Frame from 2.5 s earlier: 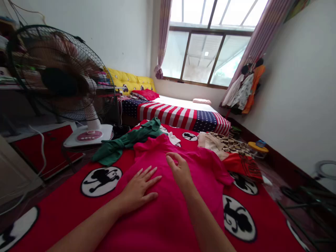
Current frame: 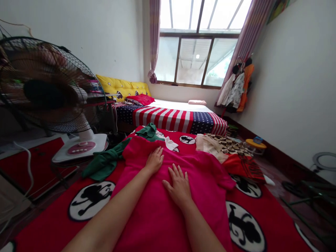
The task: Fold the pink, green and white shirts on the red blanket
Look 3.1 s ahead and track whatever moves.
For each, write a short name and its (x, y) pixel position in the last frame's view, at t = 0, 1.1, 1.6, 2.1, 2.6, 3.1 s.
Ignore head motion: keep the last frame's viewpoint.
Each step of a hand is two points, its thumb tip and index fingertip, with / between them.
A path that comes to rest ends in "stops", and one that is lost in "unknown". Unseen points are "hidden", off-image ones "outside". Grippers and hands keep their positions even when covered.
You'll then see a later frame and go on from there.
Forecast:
pink shirt: (167, 197) (172, 193) (172, 194) (169, 206) (163, 235) (157, 233)
left hand: (164, 156)/(164, 148) (170, 163)/(170, 152) (170, 162)/(169, 153) (171, 162)/(169, 152) (164, 198)/(167, 178) (149, 205)/(153, 184)
right hand: (165, 180)/(168, 168) (180, 155)/(182, 154) (175, 165)/(178, 155) (183, 189)/(184, 173) (179, 199)/(183, 179) (185, 231)/(185, 203)

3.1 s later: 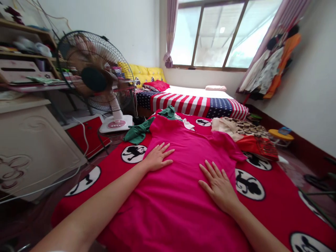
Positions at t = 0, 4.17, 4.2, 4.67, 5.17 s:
pink shirt: (178, 178) (196, 182) stops
left hand: (173, 161)/(175, 150) (176, 239)/(184, 244) (176, 239)/(184, 244) (154, 213)/(158, 197) (152, 213)/(157, 206)
right hand: (199, 180)/(200, 165) (199, 140)/(199, 134) (198, 142)/(197, 136) (192, 194)/(183, 187) (182, 168)/(180, 156)

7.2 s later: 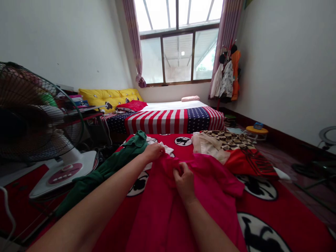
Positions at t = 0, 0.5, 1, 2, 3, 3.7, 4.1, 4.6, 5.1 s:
pink shirt: (181, 206) (179, 206) (185, 214) (183, 216) (177, 213) (177, 205) (181, 205) (180, 217) (181, 250)
left hand: (160, 154)/(164, 155) (167, 159)/(170, 159) (174, 170)/(174, 161) (178, 188)/(178, 174) (159, 175)/(160, 166) (156, 178)/(166, 178) (155, 175)/(162, 171) (150, 175)/(156, 169) (153, 171)/(155, 167)
right hand: (176, 171)/(176, 168) (183, 169)/(189, 158) (176, 170)/(183, 178) (174, 168)/(180, 161) (169, 172)/(166, 168) unknown

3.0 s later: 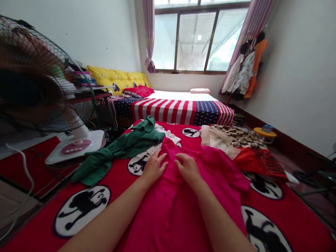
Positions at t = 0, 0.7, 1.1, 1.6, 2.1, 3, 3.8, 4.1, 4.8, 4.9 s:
pink shirt: (181, 197) (183, 190) (186, 191) (183, 201) (184, 228) outside outside outside (195, 228) (200, 224)
left hand: (166, 161)/(167, 153) (164, 164)/(173, 165) (163, 160)/(171, 157) (158, 160)/(164, 156) (160, 157)/(162, 153) unknown

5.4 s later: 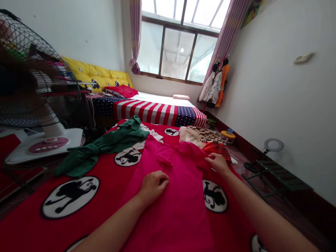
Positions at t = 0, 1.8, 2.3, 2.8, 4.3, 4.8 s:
pink shirt: (176, 193) (158, 219) (147, 213) (146, 227) (147, 225) (160, 182)
left hand: (167, 180)/(169, 182) (168, 158)/(169, 159) (157, 147)/(157, 147) (156, 166)/(153, 160) (167, 204)/(173, 190) (156, 152)/(152, 146)

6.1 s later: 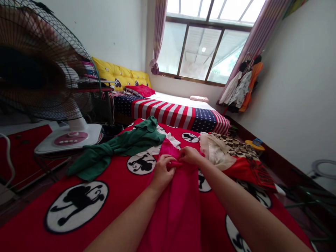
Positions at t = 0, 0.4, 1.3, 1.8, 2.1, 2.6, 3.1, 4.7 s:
pink shirt: (177, 200) (177, 200) (176, 201) (174, 207) (173, 207) (168, 226) outside outside
left hand: (174, 166)/(177, 160) (173, 163)/(177, 155) (185, 176)/(179, 160) (171, 167)/(170, 157) (159, 162)/(164, 155) (165, 162)/(165, 159) (156, 186)/(163, 173) unknown
right hand: (180, 158)/(180, 157) (184, 147)/(182, 141) (181, 164)/(181, 155) (177, 165)/(175, 156) (177, 172)/(178, 161) (186, 233)/(177, 213) unknown

